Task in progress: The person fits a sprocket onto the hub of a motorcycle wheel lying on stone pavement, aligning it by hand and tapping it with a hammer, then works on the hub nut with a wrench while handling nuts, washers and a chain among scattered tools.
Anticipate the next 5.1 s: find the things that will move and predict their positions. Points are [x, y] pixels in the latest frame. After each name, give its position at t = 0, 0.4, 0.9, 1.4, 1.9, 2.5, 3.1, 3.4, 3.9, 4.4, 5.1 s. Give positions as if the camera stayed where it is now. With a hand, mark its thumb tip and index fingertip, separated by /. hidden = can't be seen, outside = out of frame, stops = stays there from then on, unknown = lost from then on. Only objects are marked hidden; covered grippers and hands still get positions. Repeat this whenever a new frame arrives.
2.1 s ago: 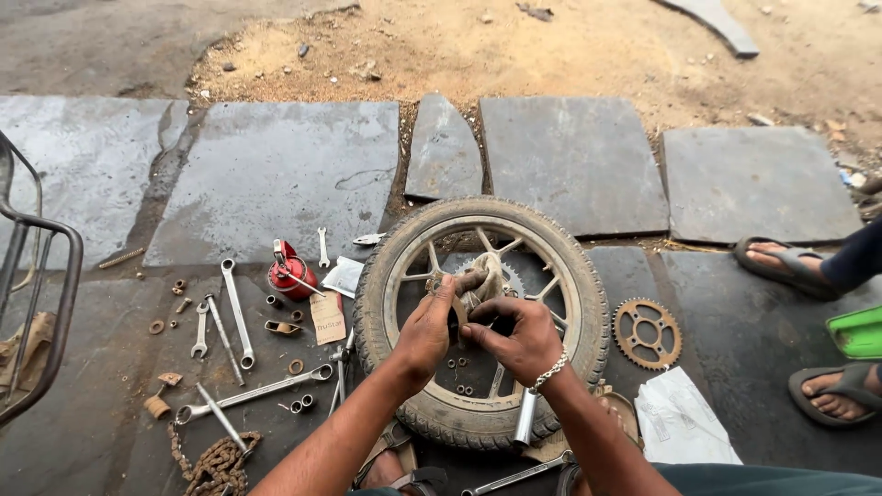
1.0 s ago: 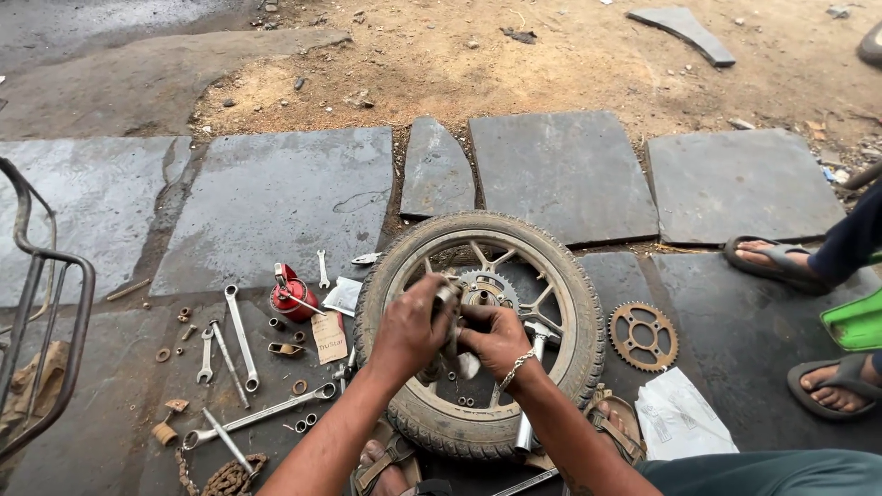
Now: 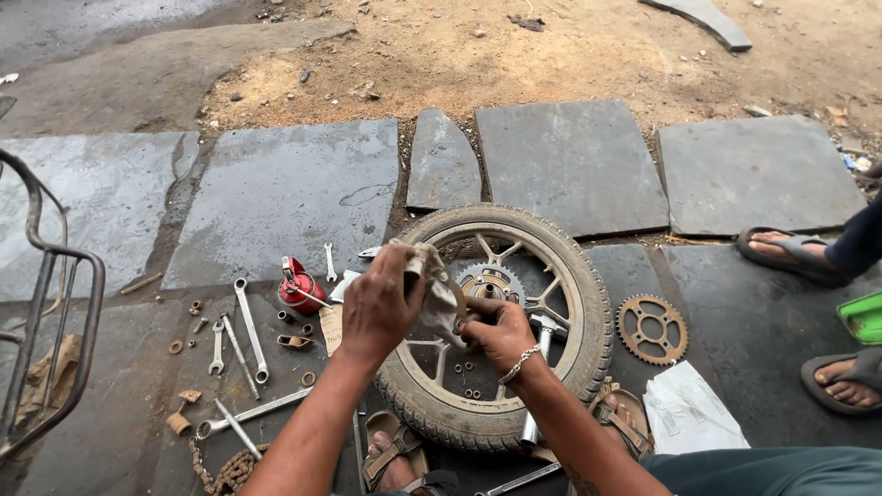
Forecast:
dirty white rag: [434, 287] [415, 287] [418, 377] [427, 405] [427, 405] [427, 405] [394, 417] [409, 414] [380, 383] stops
curved metal lock plate: [458, 303] [444, 298] [512, 296] [474, 341] [485, 322] [488, 323] [489, 337] stops
small hex nut: hidden hidden hidden hidden hidden hidden hidden [476, 412] [501, 353] [510, 338] [514, 341]
left hand: [429, 278]/[414, 265] [404, 274]/[399, 264] [426, 390]/[407, 362] [463, 335]/[464, 340] [465, 322]/[458, 328] [471, 326]/[465, 315] [438, 417]/[433, 407] [400, 461]/[397, 424] [428, 417]/[419, 361] [483, 409]/[480, 349] [463, 412]/[461, 358]
right hand: [458, 332]/[453, 306] [458, 328]/[456, 314] [516, 287]/[513, 294] [483, 334]/[480, 344] [505, 342]/[511, 329] [498, 344]/[506, 331] [469, 399]/[476, 395] [481, 418]/[480, 421] [494, 359]/[497, 355] [511, 343]/[511, 334] [512, 344]/[516, 340]

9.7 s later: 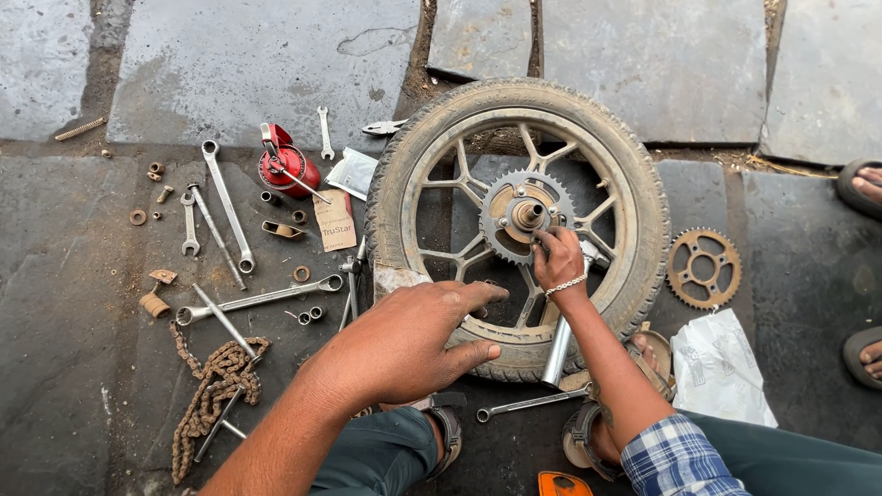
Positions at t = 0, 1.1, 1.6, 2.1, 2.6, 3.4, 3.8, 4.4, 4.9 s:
small hex nut: [536, 240] [533, 242] [531, 241] [532, 241] [531, 242] [552, 214] [546, 214] stops
left hand: [496, 356]/[497, 294] [487, 350]/[486, 290] [487, 352]/[486, 291] [485, 350]/[485, 290] [484, 349]/[483, 291] [479, 346]/[480, 291] [473, 346]/[473, 290] [457, 341]/[462, 289] [456, 353]/[451, 306]
right hand: [536, 246]/[538, 233] [529, 244]/[540, 235] [525, 244]/[540, 237] [527, 247]/[539, 236] [525, 247]/[539, 240] [553, 219]/[560, 209] [543, 216]/[552, 208] [539, 221]/[549, 215] [539, 220]/[544, 205]

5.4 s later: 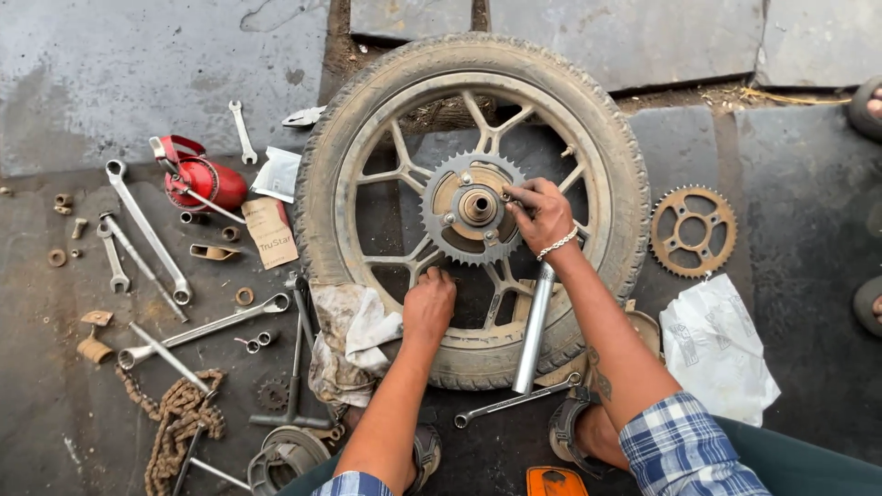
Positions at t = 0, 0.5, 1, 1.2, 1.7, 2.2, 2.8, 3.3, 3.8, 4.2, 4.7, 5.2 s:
small hex nut: [506, 197] [509, 201] [513, 200] [514, 201] [512, 205] [537, 206] [512, 187] [512, 188] [510, 188] [508, 190] [515, 188] [528, 184]
small hex nut: [434, 271] [424, 278] [453, 223] [456, 225] [456, 228] [459, 215] [465, 211] [464, 213] [462, 214] [460, 213] [463, 213] [469, 204]
left hand: [438, 290]/[439, 281] [435, 290]/[430, 285] [460, 227]/[452, 218] [463, 228]/[455, 213] [465, 236]/[463, 217] [465, 220]/[458, 207] [465, 217]/[462, 201] [462, 223]/[461, 198] [464, 218]/[453, 204] [458, 220]/[457, 203] [463, 217]/[456, 193] [474, 208]/[461, 190]
right hand: [507, 208]/[507, 187] [503, 215]/[508, 192] [509, 208]/[513, 195] [509, 213]/[510, 190] [507, 215]/[509, 197] [539, 215]/[541, 196] [525, 196]/[522, 188] [524, 198]/[528, 188] [508, 197]/[522, 191] [509, 197]/[514, 184] [515, 194]/[519, 178] [596, 263]/[593, 237]

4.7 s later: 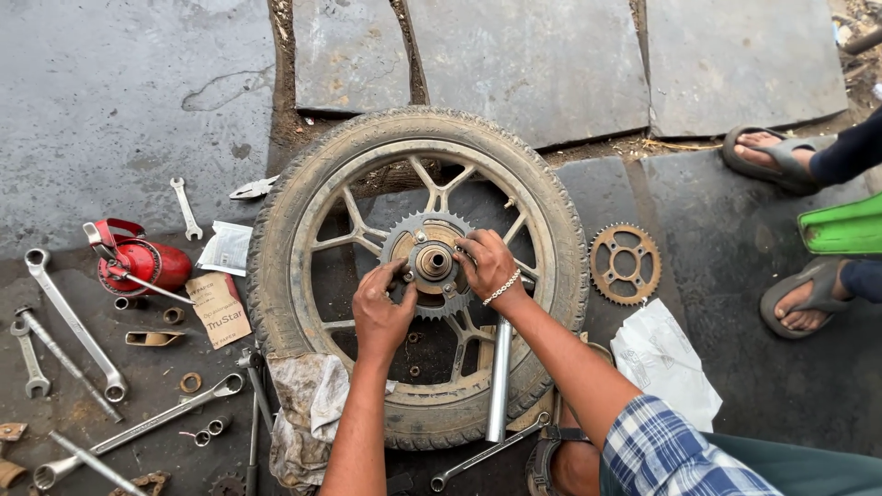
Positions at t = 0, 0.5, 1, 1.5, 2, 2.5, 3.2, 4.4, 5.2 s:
small hex nut: [408, 277] [413, 268] [414, 270] [413, 271] [415, 271] [409, 264] [383, 257] stops
small hex nut: hidden hidden hidden hidden hidden hidden [396, 313] [520, 344] [545, 455]
left hand: [410, 282]/[400, 260] [420, 272]/[404, 255] [417, 283]/[414, 264] [419, 280]/[407, 264] [427, 272]/[400, 270] [410, 266]/[398, 269] [409, 328]/[405, 317] [522, 373]/[521, 335] outside
right hand: [457, 254]/[459, 238] [541, 314]/[535, 289] [675, 486]/[628, 410] outside/[641, 445] outside/[647, 447] outside/[664, 462] outside/[644, 480] [657, 461]/[623, 393] [553, 476]/[531, 446]

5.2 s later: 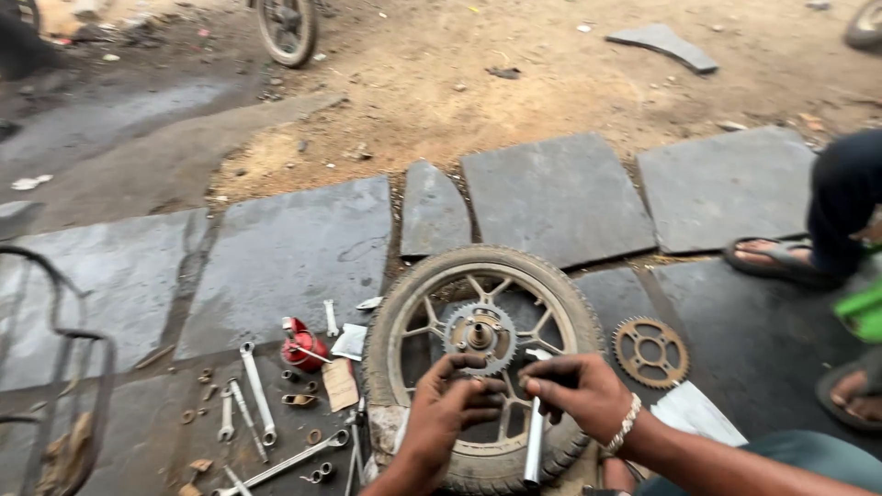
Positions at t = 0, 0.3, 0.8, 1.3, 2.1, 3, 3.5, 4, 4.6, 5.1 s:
small hex nut: [525, 383] [523, 389] [524, 386] [516, 364] [508, 345] stops
small hex nut: hidden [498, 398] [494, 399] [418, 377] [393, 320] [400, 327] [403, 328] [406, 330] [411, 333] [412, 334]
left hand: [482, 386]/[482, 377] [514, 396]/[519, 387] [514, 388]/[513, 395] [429, 372]/[436, 365] [398, 328]/[397, 297] [405, 333]/[408, 309] [408, 333]/[411, 312] [411, 336]/[415, 315] [417, 340]/[420, 320] [419, 340]/[421, 319]
right hand: [528, 390]/[520, 383] [530, 383]/[517, 377] [532, 379]/[518, 385] [577, 446]/[565, 431] [509, 353]/[509, 344] [505, 349]/[501, 347] [505, 350]/[505, 337] stops

